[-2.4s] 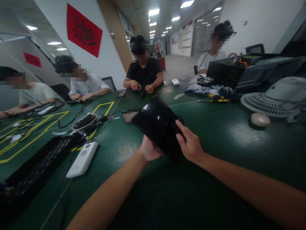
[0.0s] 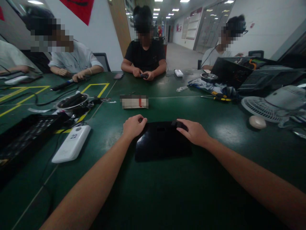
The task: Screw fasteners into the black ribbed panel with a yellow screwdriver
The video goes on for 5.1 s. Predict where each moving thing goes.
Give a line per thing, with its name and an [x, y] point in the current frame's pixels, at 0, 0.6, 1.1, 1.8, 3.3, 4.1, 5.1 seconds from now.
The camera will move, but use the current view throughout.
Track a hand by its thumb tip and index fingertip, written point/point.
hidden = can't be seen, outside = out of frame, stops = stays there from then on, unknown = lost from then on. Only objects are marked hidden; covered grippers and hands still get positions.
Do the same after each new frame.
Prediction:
black ribbed panel: [163, 141] [163, 142] [163, 142] [163, 142] [163, 142] [165, 140] [164, 119]
small black bracket: [180, 125] [161, 120] [161, 122] [163, 125] hidden hidden [152, 119]
left hand: [146, 119]/[144, 122] [146, 119]/[144, 122] [146, 119]/[144, 122] [146, 119]/[144, 122] [177, 127]/[171, 111] [168, 123]/[164, 126] [150, 108]/[152, 115]
right hand: [177, 127]/[175, 122] [160, 121]/[159, 123] [161, 123]/[161, 125] [160, 127]/[160, 129] [197, 120]/[195, 118] [197, 121]/[193, 121] [170, 127]/[167, 107]

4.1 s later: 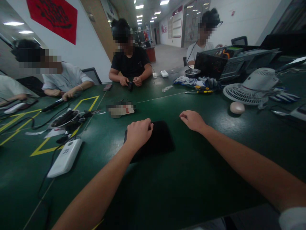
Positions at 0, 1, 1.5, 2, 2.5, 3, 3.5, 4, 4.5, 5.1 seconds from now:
black ribbed panel: [152, 141] [145, 122] [141, 126] [144, 128] [146, 121] stops
left hand: [152, 125]/[150, 128] [128, 115]/[131, 120] [129, 118]/[135, 122] unknown
right hand: [181, 117]/[179, 118] [151, 128]/[145, 111] [153, 127]/[144, 113] [154, 121]/[147, 112] [154, 115]/[153, 118] [154, 114]/[152, 115] [146, 109]/[145, 108] [148, 116]/[146, 115] [148, 115]/[147, 115] [186, 102]/[186, 101]

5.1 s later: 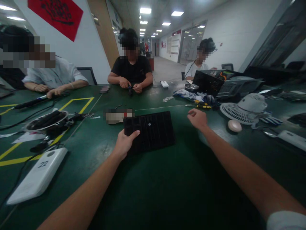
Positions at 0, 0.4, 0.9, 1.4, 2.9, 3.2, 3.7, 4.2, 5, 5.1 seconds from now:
yellow and black screwdriver: [202, 106] [202, 106] [199, 106] [198, 113] [173, 114] [169, 116] [169, 118] [168, 118] stops
right hand: [189, 116]/[188, 114] [199, 112]/[203, 104] [199, 111]/[204, 107] [197, 113]/[198, 113] [172, 116]/[169, 116] [168, 118]/[165, 118] [166, 119]/[165, 120] [166, 118]/[164, 120] [164, 120]/[164, 119] [165, 121]/[164, 119]

